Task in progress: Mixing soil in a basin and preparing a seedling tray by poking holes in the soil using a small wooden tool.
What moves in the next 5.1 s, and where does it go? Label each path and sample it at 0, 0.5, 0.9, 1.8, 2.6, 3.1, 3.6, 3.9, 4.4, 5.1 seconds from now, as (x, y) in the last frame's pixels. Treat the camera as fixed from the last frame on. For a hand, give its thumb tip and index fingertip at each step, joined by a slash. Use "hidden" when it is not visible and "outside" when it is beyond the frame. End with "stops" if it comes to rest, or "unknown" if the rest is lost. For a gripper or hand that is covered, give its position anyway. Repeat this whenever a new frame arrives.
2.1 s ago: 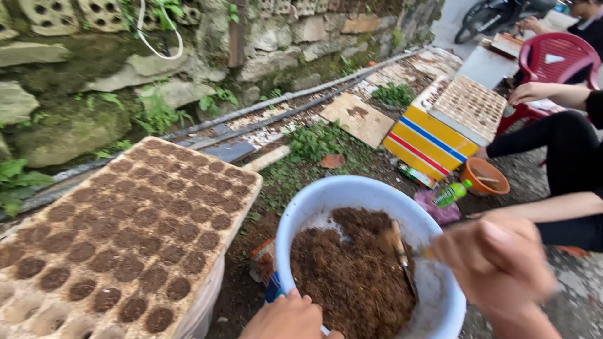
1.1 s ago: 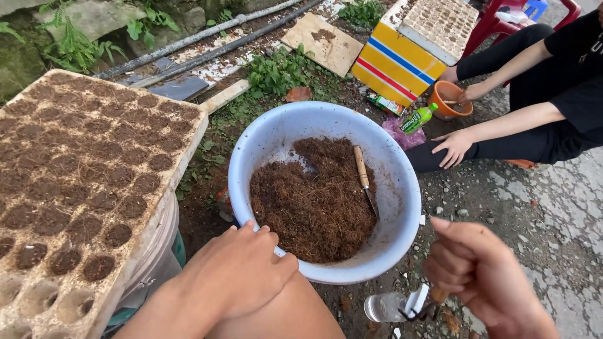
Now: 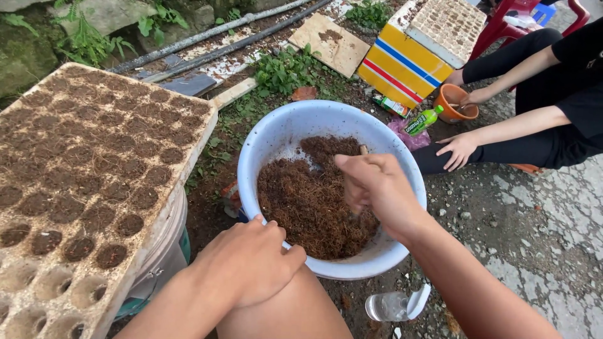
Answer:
small hand rake with wooden handle: (356, 209) (330, 165) (310, 173) (298, 173) (297, 169) (279, 183) (288, 157) (318, 158) (460, 306) (427, 287)
left hand: (294, 253)/(265, 265) (296, 260)/(283, 259) (307, 269)/(301, 260) (307, 254)/(277, 265) (307, 249)/(275, 265) (306, 250)/(277, 266) (308, 250)/(278, 265) (308, 250)/(277, 267) (289, 254)/(267, 265) (282, 255)/(269, 257)
right hand: (344, 159)/(365, 194) (321, 121)/(343, 143) (301, 128)/(323, 152) (292, 131)/(310, 149) (305, 118)/(321, 133) (249, 159)/(276, 171) (287, 130)/(307, 150) (330, 127)/(353, 151) (499, 324)/(546, 330) (469, 248)/(479, 277)

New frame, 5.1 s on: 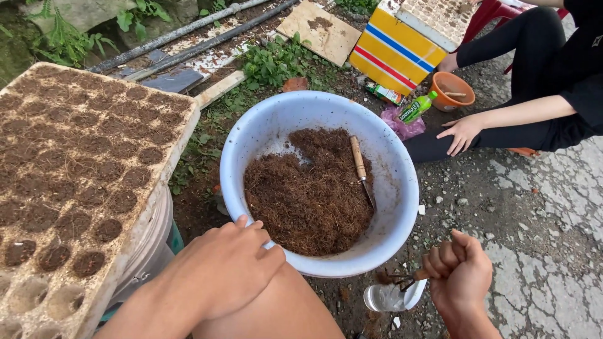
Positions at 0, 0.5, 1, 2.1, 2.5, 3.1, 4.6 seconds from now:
small hand rake with wooden handle: (419, 275) (436, 270) (396, 157) (300, 152) (280, 139) (290, 166) hidden
left hand: (270, 250)/(259, 252) (273, 253)/(265, 254) (276, 267)/(269, 262) (293, 243)/(267, 256) (298, 246)/(274, 254) (289, 245)/(261, 260) (286, 242)/(258, 253)
right hand: (460, 234)/(470, 263) (474, 235)/(483, 270) (426, 96)/(432, 137) (293, 97)/(309, 125) (273, 87)/(292, 114) (288, 120)/(290, 151) (269, 105)/(265, 130)

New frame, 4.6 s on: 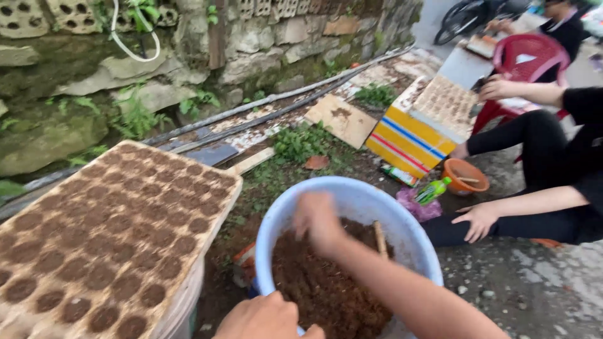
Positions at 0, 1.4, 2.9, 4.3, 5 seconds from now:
small hand rake with wooden handle: hidden (354, 223) (345, 236) (323, 264) (319, 256)
left hand: (306, 327)/(278, 335) (313, 334)/outside stops
right hand: (302, 200)/(296, 219) (357, 185)/(354, 204) (340, 205)/(346, 229) (316, 233)/(329, 257) (308, 212)/(314, 244)

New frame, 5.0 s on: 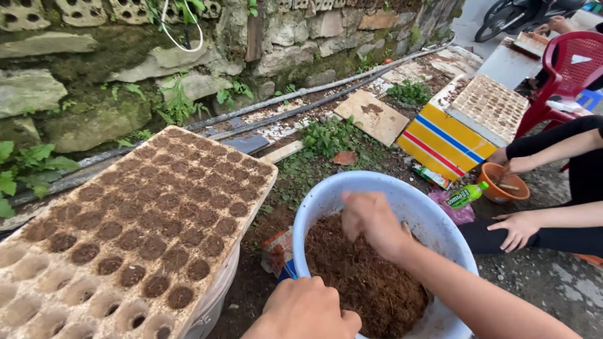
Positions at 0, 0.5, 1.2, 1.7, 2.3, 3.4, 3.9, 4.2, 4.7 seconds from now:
small hand rake with wooden handle: (356, 241) (358, 269) (330, 278) (333, 277) (331, 277) (332, 266) (334, 263) (332, 266) (329, 270)
small trowel with wooden handle: (408, 233) (408, 233) (412, 261) (419, 267) (421, 271) (421, 258) (428, 260) (417, 253) (425, 244)
left hand: (345, 316)/(315, 325) (338, 288)/(325, 278) (337, 285)/(332, 297) (342, 283)/(336, 292) (340, 283)/(333, 295) (339, 275)/(336, 280) (333, 272)/(332, 269) (331, 277)/(332, 272) (328, 282)/(330, 278)
right hand: (346, 196)/(351, 229) (361, 228)/(348, 252) (403, 229)/(410, 225) (401, 232)/(412, 228) (400, 227)/(406, 212) (438, 246)/(430, 248) (439, 255)/(438, 250) (434, 243)/(432, 237) (441, 238)/(441, 235)

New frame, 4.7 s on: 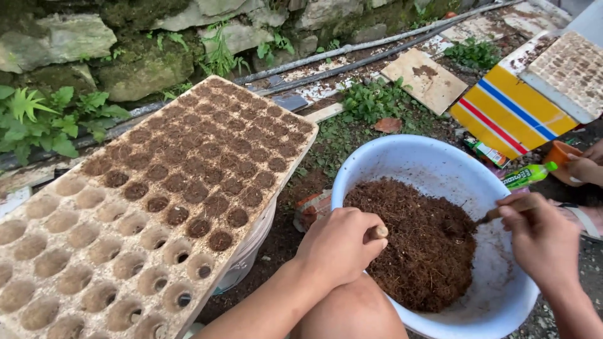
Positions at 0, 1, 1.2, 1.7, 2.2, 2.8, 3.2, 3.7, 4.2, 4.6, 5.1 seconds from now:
small hand rake with wooden handle: (377, 233) (374, 233) (373, 233) (366, 213) (345, 192) (346, 214) (351, 214) (356, 213) (361, 213) (361, 212) (361, 207)
small trowel with wooden handle: (490, 216) (470, 200) (475, 201) (522, 206) (504, 201) (494, 197) (448, 194) (445, 174) (419, 201) (428, 183) (432, 177)
light blue plastic basin of soil: (433, 237) (433, 237) (433, 237) (437, 228) (416, 221) (408, 220) (413, 220) stops
left hand: (375, 244)/(377, 241) (368, 239)/(369, 240) (371, 239)/(370, 238) (374, 221)/(370, 217) (361, 199)/(361, 217) (358, 220)/(353, 217) (353, 222)/(346, 218) (358, 222)/(351, 219) (361, 222)/(351, 217) (364, 222)/(353, 219) (362, 214)/(351, 212)
right hand: (508, 212)/(508, 209) (489, 194)/(481, 192) (490, 196)/(483, 196) (560, 201)/(555, 196) (535, 198)/(527, 194) (511, 195)/(504, 187) (462, 180)/(457, 183) (457, 166)/(450, 168) (414, 183)/(412, 189) (425, 175)/(424, 178) (430, 183)/(427, 177)

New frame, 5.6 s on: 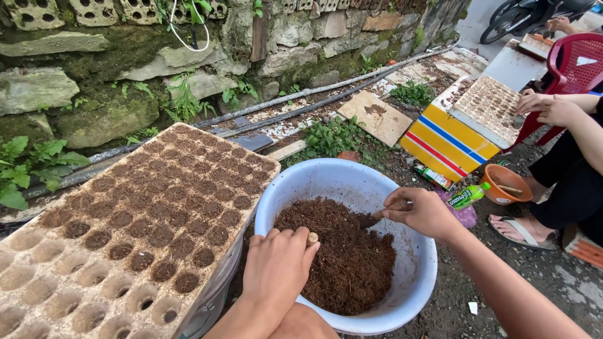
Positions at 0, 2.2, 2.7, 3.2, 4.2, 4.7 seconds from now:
small hand rake with wooden handle: (312, 239) (370, 282) hidden hidden hidden hidden
small trowel with wooden handle: (382, 215) outside outside outside outside outside
left hand: (311, 245)/(300, 244) outside outside outside outside outside

